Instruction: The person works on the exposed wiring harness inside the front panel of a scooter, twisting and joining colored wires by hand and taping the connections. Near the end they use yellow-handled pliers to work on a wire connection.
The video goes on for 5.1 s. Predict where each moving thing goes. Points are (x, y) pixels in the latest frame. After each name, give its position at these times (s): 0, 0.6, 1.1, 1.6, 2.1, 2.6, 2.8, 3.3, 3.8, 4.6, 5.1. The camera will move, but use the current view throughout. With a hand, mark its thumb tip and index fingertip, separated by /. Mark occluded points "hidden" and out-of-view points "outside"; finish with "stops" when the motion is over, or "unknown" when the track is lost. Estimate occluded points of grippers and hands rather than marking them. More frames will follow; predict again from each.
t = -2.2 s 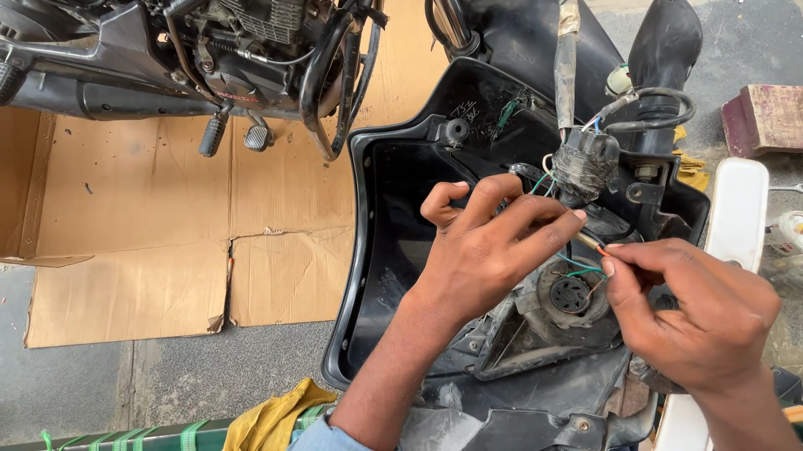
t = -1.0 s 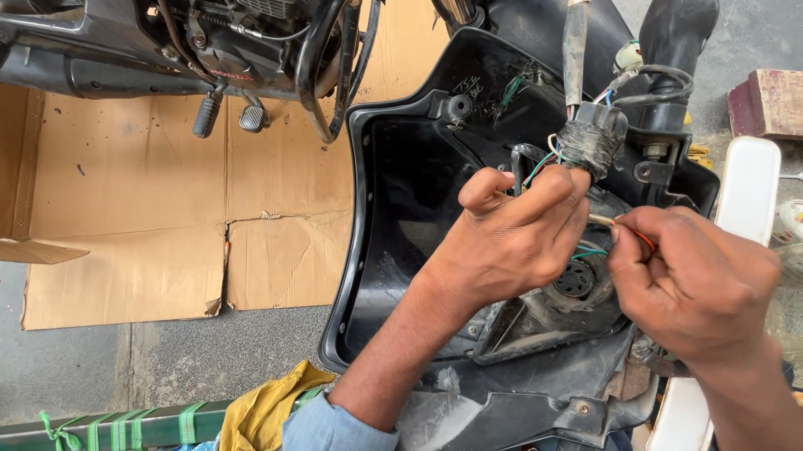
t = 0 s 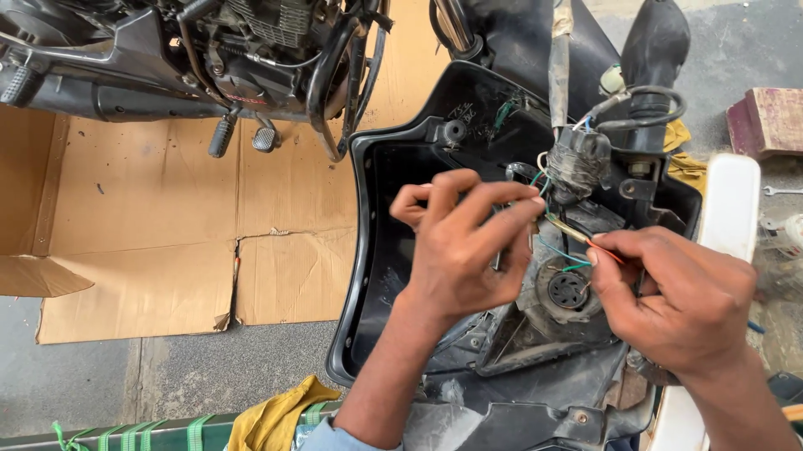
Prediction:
orange wire with sleeved connector: (591, 243) (588, 243) (588, 241) (575, 243) (588, 251) (565, 258) (568, 246) (576, 247) (579, 247) (563, 249) (563, 249)
left hand: (517, 226)/(538, 206) (559, 242)/(569, 225) (488, 208)/(509, 182) (516, 226)/(531, 209) (538, 226)/(549, 211) (513, 226)/(522, 201) (523, 225)/(540, 210) (539, 245)/(566, 228) (546, 253)/(566, 233) (482, 210)/(496, 194) (540, 245)/(526, 267)
right hand: (596, 245)/(604, 235) (596, 247)/(605, 243) (603, 242)/(609, 238) (593, 245)/(600, 242) (602, 263)/(612, 254) (582, 257)/(591, 251) (583, 249)/(594, 241) (590, 250)/(598, 243) (594, 248)/(604, 250) (637, 258)/(649, 241) (570, 284)/(571, 270)

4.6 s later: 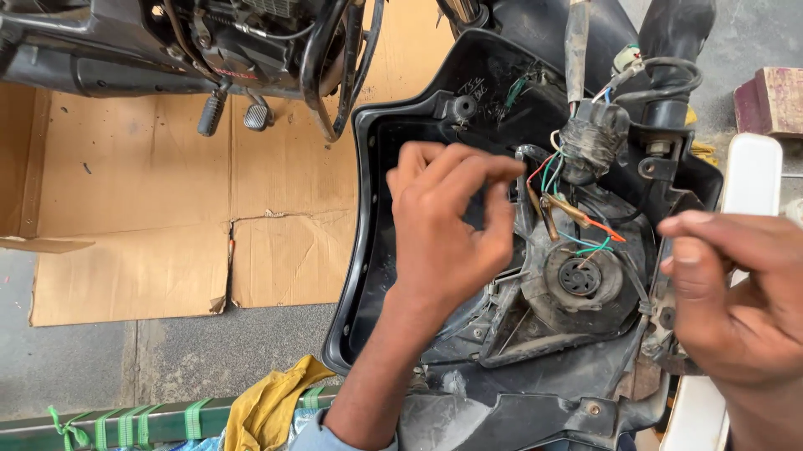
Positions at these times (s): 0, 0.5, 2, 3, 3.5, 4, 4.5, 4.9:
green wires with bare ends: (590, 251) (590, 251) (595, 274) (601, 262) (576, 275) (578, 270) (572, 271) (582, 268)
left hand: (504, 193)/(521, 176) (563, 231)/(545, 253) (561, 283)/(567, 272) (576, 283)/(575, 270) (561, 279)/(553, 276) (562, 282)/(554, 276) (563, 282)/(552, 275) (572, 295)/(563, 270)
right hand: (672, 245)/(686, 227) (595, 273)/(596, 257) (607, 286)/(608, 276) (604, 292)/(601, 273) (589, 300)/(578, 271) (595, 282)/(595, 270) (588, 290)/(588, 275) (592, 293)/(589, 274)

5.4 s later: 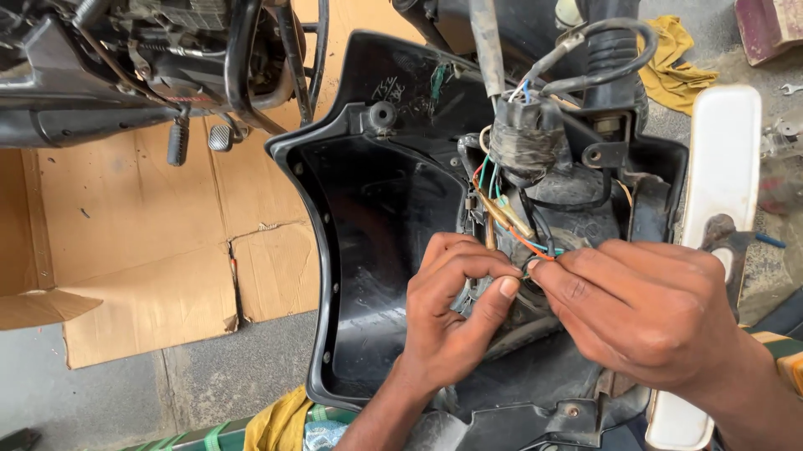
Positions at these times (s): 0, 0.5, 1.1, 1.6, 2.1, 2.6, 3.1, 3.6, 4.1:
left hand: (514, 281)/(509, 273) (502, 287)/(502, 268) (508, 281)/(499, 275) (510, 292)/(502, 278) (502, 284)/(501, 285) (516, 291)/(508, 293) (498, 300)/(481, 301) (514, 303)/(504, 298) (517, 297)/(499, 303)
right hand: (554, 281)/(542, 265) (549, 281)/(543, 265) (550, 281)/(543, 270) (554, 286)/(545, 269) (550, 282)/(547, 276) (553, 290)/(544, 276) (552, 290)/(546, 279) (553, 293)/(543, 278) (561, 302)/(542, 280)

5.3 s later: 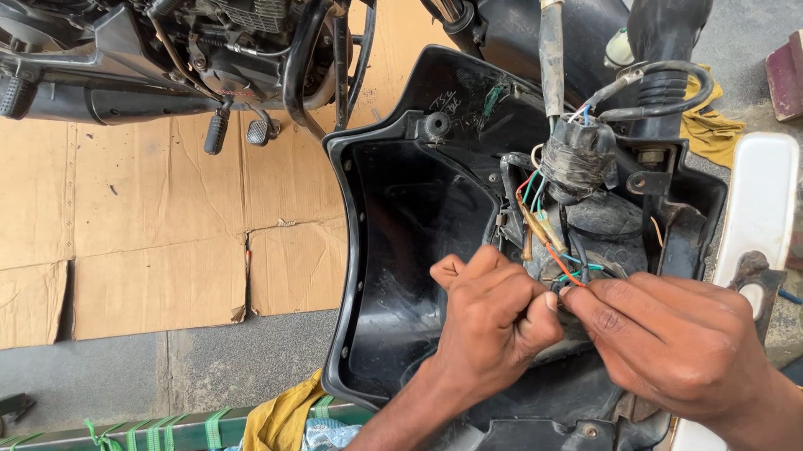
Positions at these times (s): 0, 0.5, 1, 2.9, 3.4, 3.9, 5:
green wires with bare ends: (560, 282) (564, 281) (563, 280) hidden (550, 305) (528, 350) (535, 306)
yellow-handled pliers: hidden hidden hidden outside outside outside (790, 360)
left hand: (553, 302)/(535, 314) (548, 319)/(549, 299) (543, 310)/(542, 307) outside unknown

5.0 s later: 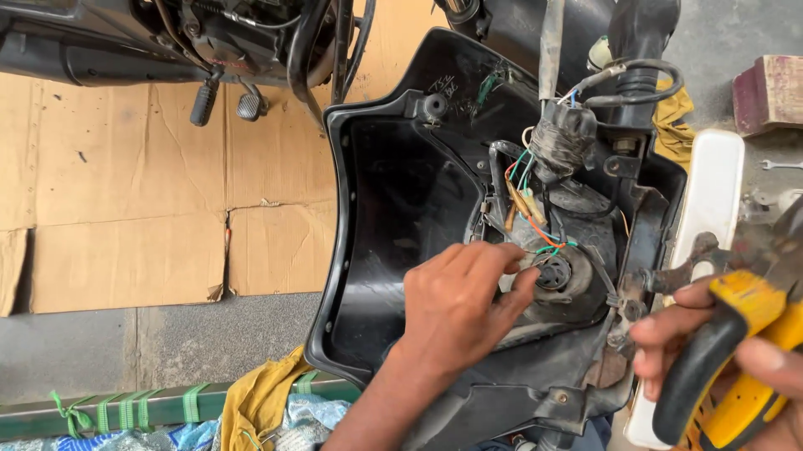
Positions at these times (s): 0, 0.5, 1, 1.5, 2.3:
green wires with bare ends: (547, 252) (536, 252) (531, 259) (538, 267) (540, 279)
yellow-handled pliers: (757, 304) (670, 353) (617, 361) (600, 349) (579, 337)
left hand: (529, 271)/(515, 260) (521, 274)/(511, 270) (517, 273)/(508, 273) (531, 279)/(523, 279) (529, 289)/(520, 285)
right hand: (751, 341)/(684, 301) (683, 402)/(656, 355) (650, 423)/(603, 350) (639, 399)/(595, 349) (599, 386)/(576, 320)

